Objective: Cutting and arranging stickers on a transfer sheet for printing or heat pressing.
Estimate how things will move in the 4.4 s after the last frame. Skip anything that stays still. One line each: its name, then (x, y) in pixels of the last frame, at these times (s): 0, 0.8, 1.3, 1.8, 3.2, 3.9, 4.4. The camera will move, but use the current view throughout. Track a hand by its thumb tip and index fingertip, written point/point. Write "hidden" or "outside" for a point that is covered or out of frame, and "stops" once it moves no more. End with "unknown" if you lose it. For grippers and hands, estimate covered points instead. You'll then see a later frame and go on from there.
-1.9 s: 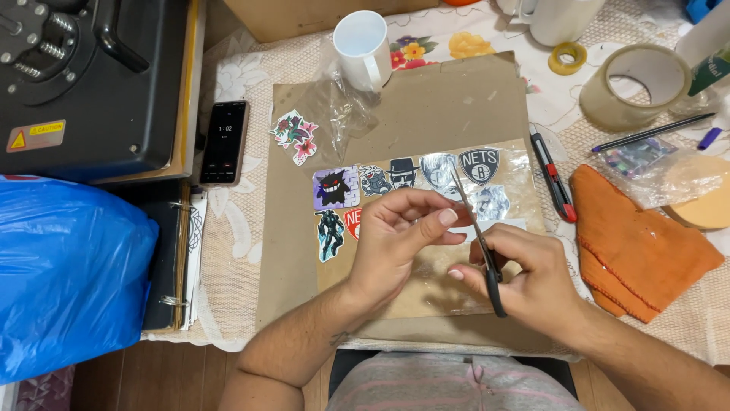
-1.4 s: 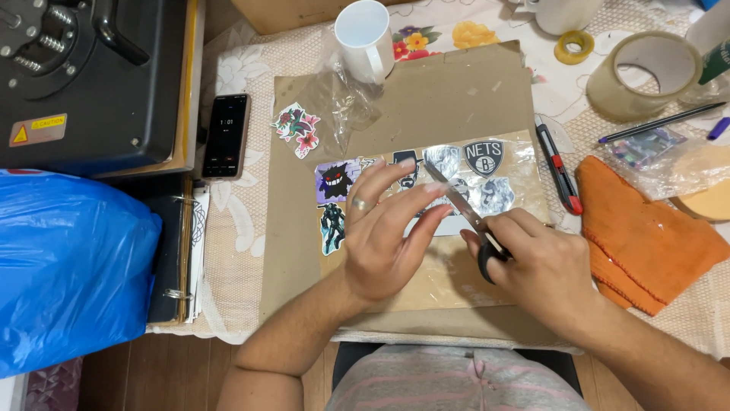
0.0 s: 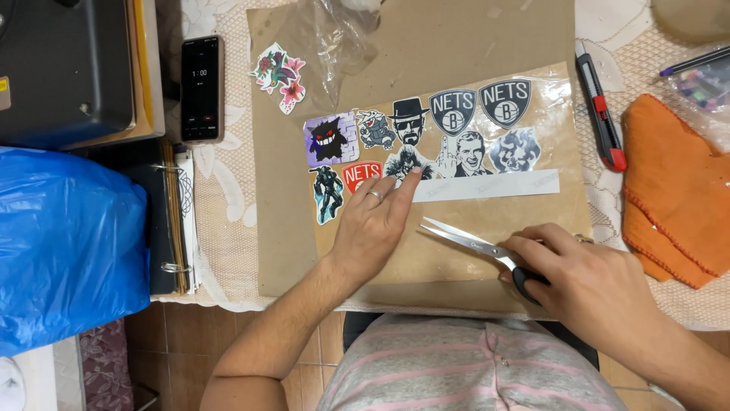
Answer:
black-handled scissors: (497, 252) (479, 222) (516, 245) (497, 204) (475, 237) (465, 205) (440, 240)
left hand: (389, 188)/(414, 170) (382, 205)/(387, 158) (416, 213)/(423, 187) (432, 226)/(440, 214) (437, 212)/(446, 202) (451, 205)/(438, 186) (440, 213)/(432, 191)
right hand: (514, 274)/(511, 245) (493, 232)/(503, 228) (481, 271)/(487, 254) (450, 226)/(466, 218) (437, 283)/(459, 261) (454, 228)/(475, 215) (465, 266)/(450, 247)

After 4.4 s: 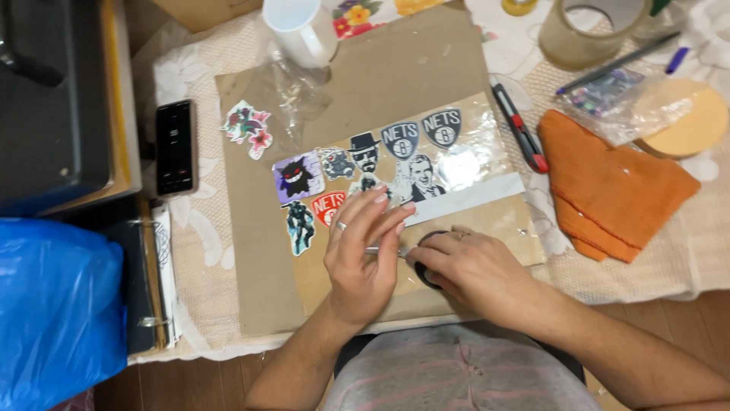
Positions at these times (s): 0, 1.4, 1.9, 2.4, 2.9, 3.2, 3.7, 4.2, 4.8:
black-handled scissors: (408, 255) (405, 251) (405, 251) (405, 251) (434, 213) (404, 74) (419, 91) stops
long diamond-patterned sticker strip with white backing: (454, 201) (465, 192) (387, 235) (326, 240) (293, 263) (356, 252) (376, 245) (376, 252) (388, 228)
left hand: (396, 222)/(385, 202) (455, 238)/(423, 182) (339, 251)/(268, 200) (255, 268)/(177, 242) (214, 295)/(146, 278) (283, 273)/(245, 242) (315, 260)/(288, 236) (300, 269)/(261, 246) (316, 239)/(267, 209)
right hand: (433, 273)/(416, 258) (503, 194)/(512, 182) (478, 233)/(469, 219) (428, 271)/(422, 215) (438, 229)/(429, 199) (404, 100)/(413, 64) (445, 230)/(445, 226) (439, 235)/(438, 216) (448, 211)/(458, 184)

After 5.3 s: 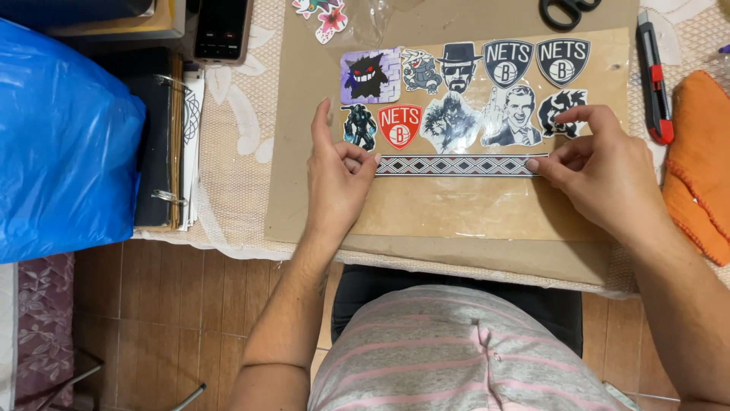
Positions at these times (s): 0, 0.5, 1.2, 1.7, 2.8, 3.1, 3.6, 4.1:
left hand: (373, 160)/(325, 102) (374, 162)/(328, 101) (369, 160)/(331, 97) (455, 212)/(453, 163) (472, 227)/(468, 166) (446, 239)/(416, 165) (428, 240)/(391, 171) (449, 245)/(429, 168)
right hand: (530, 164)/(559, 126) (533, 164)/(552, 126) (464, 237)/(498, 159) (453, 224)/(459, 162) (474, 223)/(479, 170) (517, 219)/(534, 165) (513, 221)/(532, 168) (519, 211)/(539, 172)

